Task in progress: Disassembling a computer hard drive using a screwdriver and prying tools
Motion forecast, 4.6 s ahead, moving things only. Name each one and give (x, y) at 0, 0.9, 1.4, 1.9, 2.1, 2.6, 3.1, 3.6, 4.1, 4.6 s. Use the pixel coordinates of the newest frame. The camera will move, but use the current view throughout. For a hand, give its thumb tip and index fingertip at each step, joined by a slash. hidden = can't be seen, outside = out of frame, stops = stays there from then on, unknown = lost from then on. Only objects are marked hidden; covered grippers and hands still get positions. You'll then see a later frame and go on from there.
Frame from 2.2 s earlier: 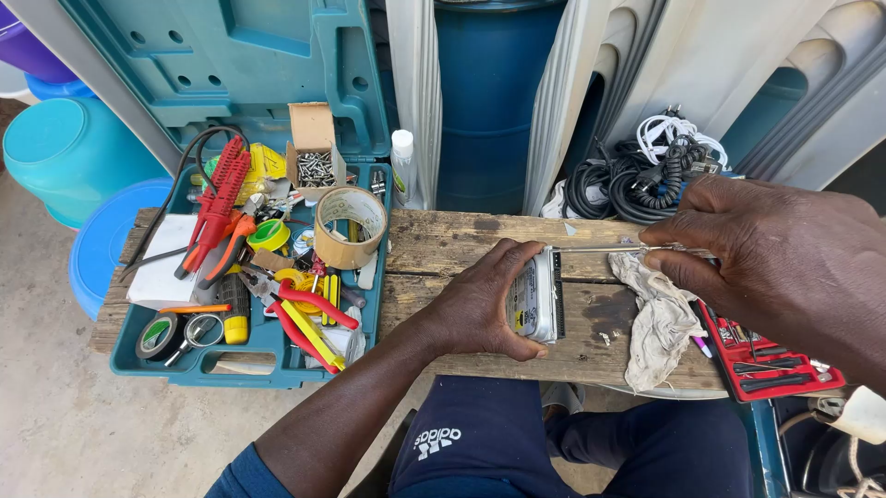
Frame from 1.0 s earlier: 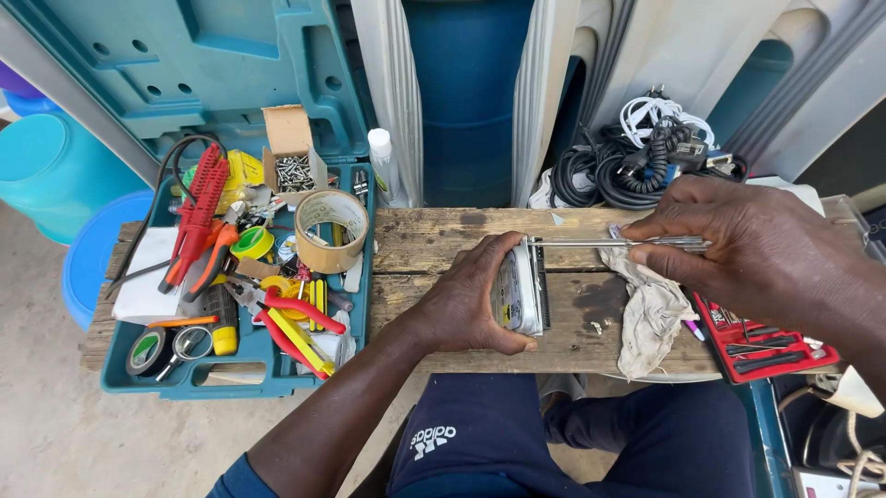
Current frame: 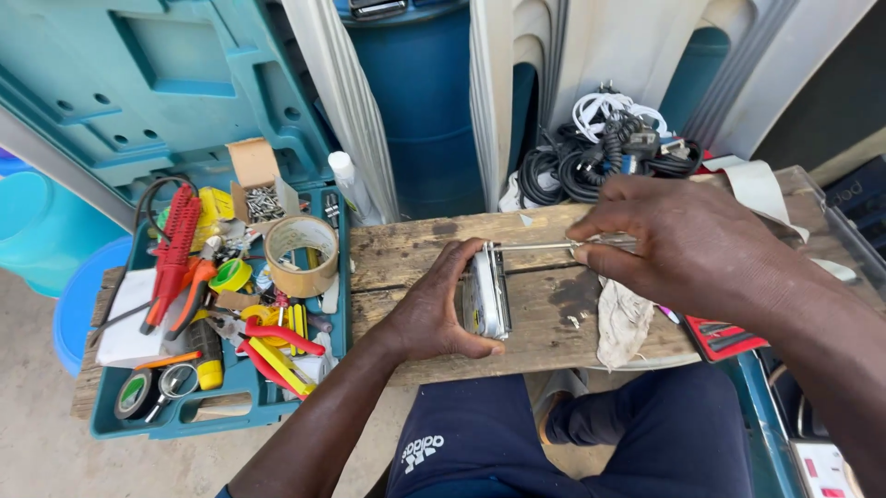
silver hard drive: (486, 292) (485, 295) (471, 285) (469, 272) (474, 271) (474, 272) (477, 272) (476, 272) (470, 274) (474, 280)
long silver screwdriver: (574, 245) (657, 249) (710, 248) (625, 331) (620, 328) (617, 329) (615, 329) (616, 329) (597, 320) (620, 323)
left hand: (500, 351)/(485, 239) (487, 352)/(488, 247) (485, 292)/(450, 225) (462, 242)/(444, 211) (474, 242)/(444, 212) (476, 243)/(444, 212) (482, 245)/(446, 211) (480, 244)/(444, 211) (477, 246)/(445, 212) (485, 255)/(455, 213)
right hand: (586, 247)/(574, 238) (589, 255)/(596, 269) (684, 256)/(667, 233) (574, 349)/(561, 324) (575, 343)/(562, 319) (580, 344)/(564, 323) (573, 345)/(560, 322) (575, 343)/(562, 325) (561, 344)/(554, 329) (578, 327)/(564, 335)

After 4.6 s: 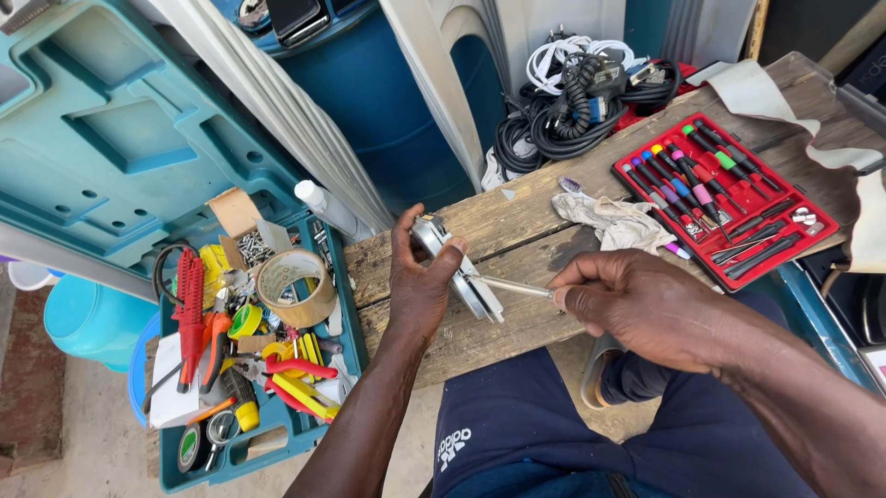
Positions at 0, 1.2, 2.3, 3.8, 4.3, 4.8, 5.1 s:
silver hard drive: (458, 268) (452, 272) (485, 269) (485, 269) (503, 266) stops
long silver screwdriver: (540, 292) (572, 251) (578, 246) stops
yellow and black flathead screwdriver: (310, 346) (310, 346) (310, 346) (510, 255) (619, 325) (611, 327) (589, 332)
roll of brown packing tape: (296, 288) (296, 288) (280, 291) (231, 326) stops
left hand: (459, 242)/(424, 207) (435, 240)/(412, 222) (287, 321)/(285, 306) (467, 235)/(474, 227) (529, 336)/(498, 219) (524, 328)/(501, 222) (522, 330)/(502, 226)
right hand: (561, 294)/(550, 304) (595, 261)/(593, 243) (442, 310)/(442, 307) (535, 275)/(514, 262) (632, 338)/(623, 327) (625, 337)/(613, 326) (600, 341)/(591, 339)

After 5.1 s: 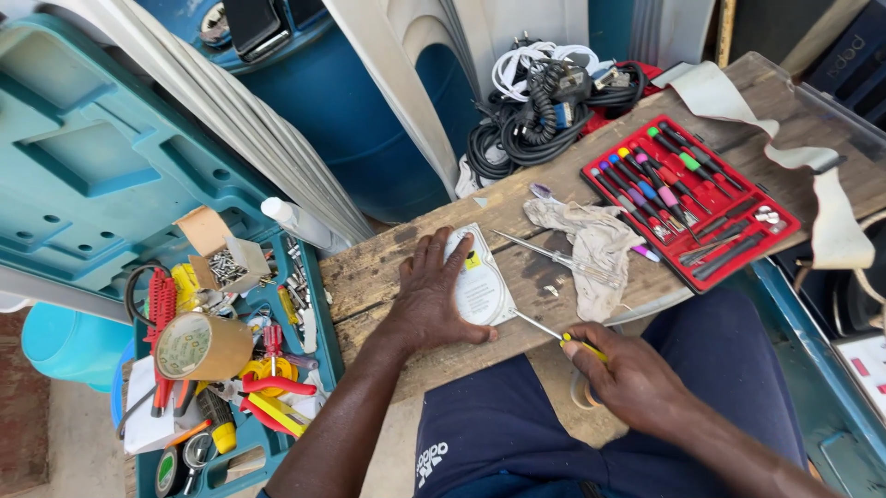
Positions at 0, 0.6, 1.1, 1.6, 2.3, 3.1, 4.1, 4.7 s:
silver hard drive: (472, 281) (478, 280) (477, 278) (461, 277) (425, 253) (431, 251) (436, 241) (432, 255)
yellow and black flathead screwdriver: (562, 338) (551, 339) (550, 319) (540, 316) (518, 278) (509, 288) (510, 284) (503, 308)
left hand: (493, 339)/(471, 235) (504, 336)/(468, 238) (506, 336)/(472, 235) (483, 329)/(466, 232) (393, 222)/(436, 231) (367, 209)/(403, 213) (381, 195)/(421, 218) (378, 219)/(417, 230)
right hand: (569, 347)/(562, 345) (550, 351)/(558, 346) (546, 330)/(572, 340) (541, 314)/(550, 323) (537, 273)/(515, 287) (518, 293)/(504, 294) (521, 284)/(513, 284) (517, 317)/(505, 309)

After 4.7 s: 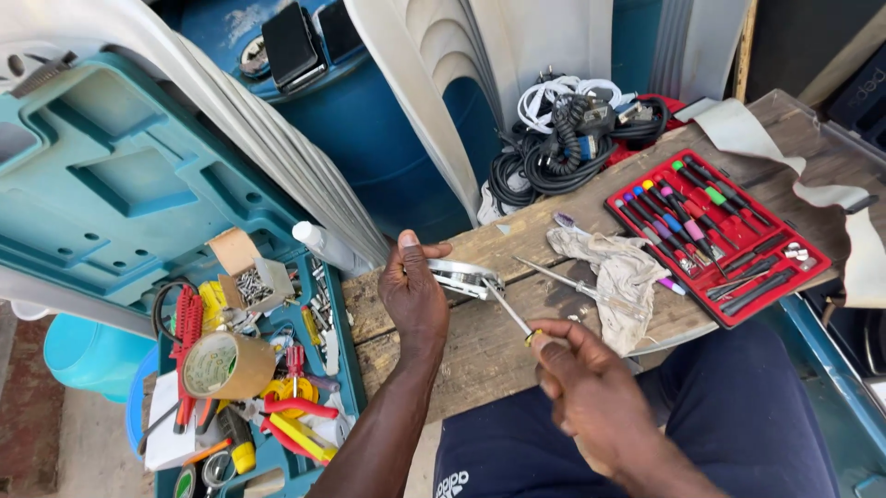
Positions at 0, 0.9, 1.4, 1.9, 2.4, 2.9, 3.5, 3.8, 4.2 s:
silver hard drive: (458, 278) (458, 287) (459, 304) (477, 313) (496, 308) (497, 310) (482, 317) (480, 322) (524, 327)
yellow and black flathead screwdriver: (529, 333) (560, 315) (588, 313) (624, 310) (573, 331) (565, 328) (528, 332) (527, 344) (556, 371)
left hand: (407, 242)/(444, 252) (425, 257)/(442, 250) (463, 325)/(451, 266) (480, 340)/(485, 285) (494, 342)/(486, 281) (495, 343)/(487, 284) (494, 375)/(483, 290) (488, 374)/(482, 291) (537, 376)/(494, 289)
right hand: (543, 342)/(530, 334) (567, 318)/(536, 315) (598, 314)/(567, 321) (638, 319)/(605, 309) (587, 339)/(557, 329) (580, 336)/(548, 318) (532, 340)/(516, 317) (532, 356)/(520, 333) (549, 383)/(552, 352)

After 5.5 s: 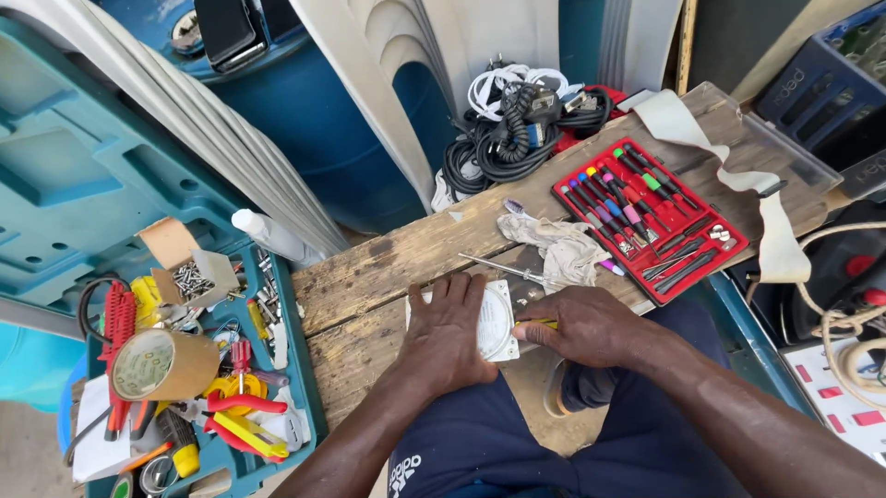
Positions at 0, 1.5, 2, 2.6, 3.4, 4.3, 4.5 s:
silver hard drive: (471, 321) (475, 321) (473, 314) (473, 306) (445, 308) (438, 303) (433, 302)
yellow and black flathead screwdriver: (537, 324) (553, 315) (551, 316) (529, 314) (529, 357) (476, 313) (473, 318)
left hand: (489, 370)/(483, 280) (508, 372)/(488, 279) (520, 361)/(486, 271) (515, 350)/(482, 264) (507, 318)/(490, 262) (500, 305)/(489, 274) (503, 303)/(488, 273)
right hand: (514, 327)/(519, 328) (543, 321)/(536, 318) (539, 319)/(550, 331) (525, 312)/(548, 323) (540, 379)/(536, 346) (477, 317)/(493, 308) (467, 322)/(490, 312)

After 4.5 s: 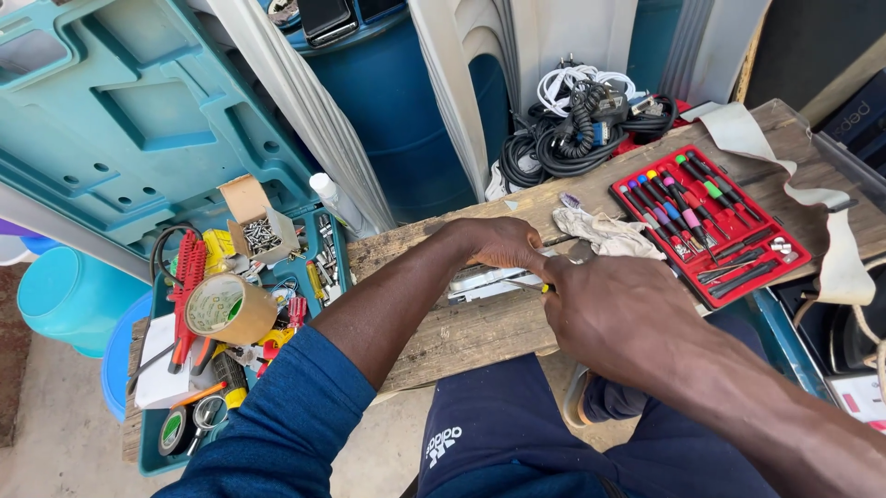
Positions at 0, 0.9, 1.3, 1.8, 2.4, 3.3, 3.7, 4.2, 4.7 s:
silver hard drive: (491, 278) (500, 274) (494, 282) (495, 283) (496, 284) (493, 275) (493, 278) (490, 278) (482, 258)
yellow and black flathead screwdriver: (544, 288) (551, 321) (521, 286) (525, 302) (545, 294) (544, 301) (533, 292) (527, 289) (529, 299)
left hand: (568, 282)/(545, 259) (576, 268)/(549, 262) (558, 265)/(553, 251) (567, 282)/(552, 251) (566, 266)/(562, 252) (560, 263)/(560, 252) (563, 255)/(562, 251) (561, 254)/(554, 247) (532, 228)/(506, 207)
right hand: (542, 289)/(559, 286) (549, 336)/(557, 313) (536, 284)/(538, 292) (530, 314)/(534, 287) (552, 307)/(549, 284) (561, 312)/(554, 292) (539, 301)/(549, 293) (531, 297)/(543, 286) (535, 310)/(531, 287)

